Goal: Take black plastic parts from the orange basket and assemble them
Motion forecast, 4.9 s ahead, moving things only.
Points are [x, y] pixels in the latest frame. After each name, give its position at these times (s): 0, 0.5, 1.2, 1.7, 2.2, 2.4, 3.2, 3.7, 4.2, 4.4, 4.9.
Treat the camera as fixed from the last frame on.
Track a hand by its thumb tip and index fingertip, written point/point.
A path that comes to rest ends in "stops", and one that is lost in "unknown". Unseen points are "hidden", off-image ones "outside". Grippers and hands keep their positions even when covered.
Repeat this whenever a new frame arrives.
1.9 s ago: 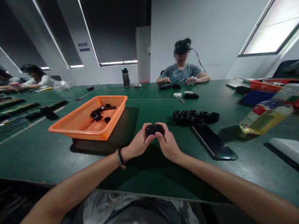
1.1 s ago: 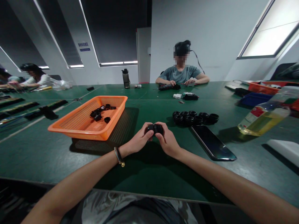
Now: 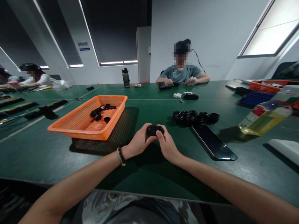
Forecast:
left hand: [157, 136]/[154, 128] [156, 137]/[154, 128] [155, 135]/[156, 131] [156, 137]/[155, 128] [159, 141]/[155, 130] [158, 141]/[155, 130] [157, 142]/[156, 131] [157, 144]/[156, 132] [158, 142]/[155, 129] [156, 138]/[153, 129] [158, 135]/[155, 137]
right hand: [157, 130]/[153, 129] [156, 128]/[152, 130] [158, 135]/[154, 127] [158, 133]/[155, 128] [158, 132]/[154, 130] [158, 132]/[154, 129] [159, 141]/[155, 130] [159, 139]/[154, 130] [158, 133]/[154, 130] [154, 131]/[153, 129] [155, 133]/[154, 128]

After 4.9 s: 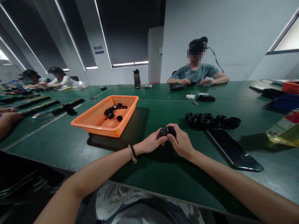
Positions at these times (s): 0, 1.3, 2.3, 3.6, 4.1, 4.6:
black hinged plastic case: [168, 132] [169, 137] [214, 112] hidden hidden hidden
left hand: [169, 136]/[167, 137] [174, 146]/[170, 136] [165, 147]/[164, 141] [165, 148]/[165, 142] [164, 149]/[165, 143] [139, 166]/[141, 164]
right hand: [167, 134]/[166, 128] [175, 130]/[172, 135] [208, 109]/[213, 113] [208, 138]/[226, 144] [209, 139]/[226, 145] [204, 131]/[213, 136]

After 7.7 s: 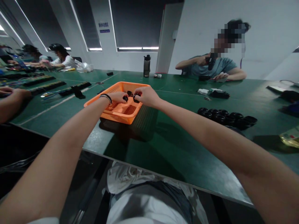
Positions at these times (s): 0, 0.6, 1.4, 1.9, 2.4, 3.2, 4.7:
small black plastic lid: [136, 98] [171, 125] [174, 121] [173, 123] [173, 123] [177, 121] [177, 123]
black plastic case shell: [129, 105] [129, 105] hidden hidden hidden [165, 119] [164, 120]
right hand: [136, 97]/[133, 97] [170, 126]/[166, 129] [175, 120]/[170, 121] [169, 125]/[169, 121] [171, 124]/[170, 121] [175, 123]/[173, 119] [175, 124]/[174, 116]

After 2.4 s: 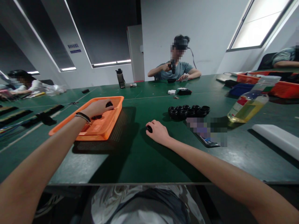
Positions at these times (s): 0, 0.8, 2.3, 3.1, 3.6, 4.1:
right hand: [147, 130]/[146, 127] [150, 128]/[149, 124] [151, 129]/[149, 121] [151, 129]/[148, 123] stops

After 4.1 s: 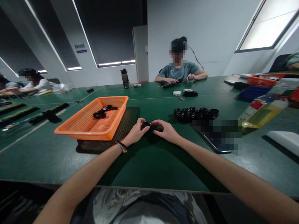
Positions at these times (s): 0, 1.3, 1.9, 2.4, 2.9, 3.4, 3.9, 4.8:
black plastic case shell: [146, 126] [150, 126] [150, 130] [150, 131] [151, 129] [149, 126] stops
left hand: [148, 127]/[147, 122] [151, 128]/[150, 125] [152, 129]/[151, 129] [150, 128]/[150, 128] [151, 127]/[151, 128] [149, 126]/[150, 124] stops

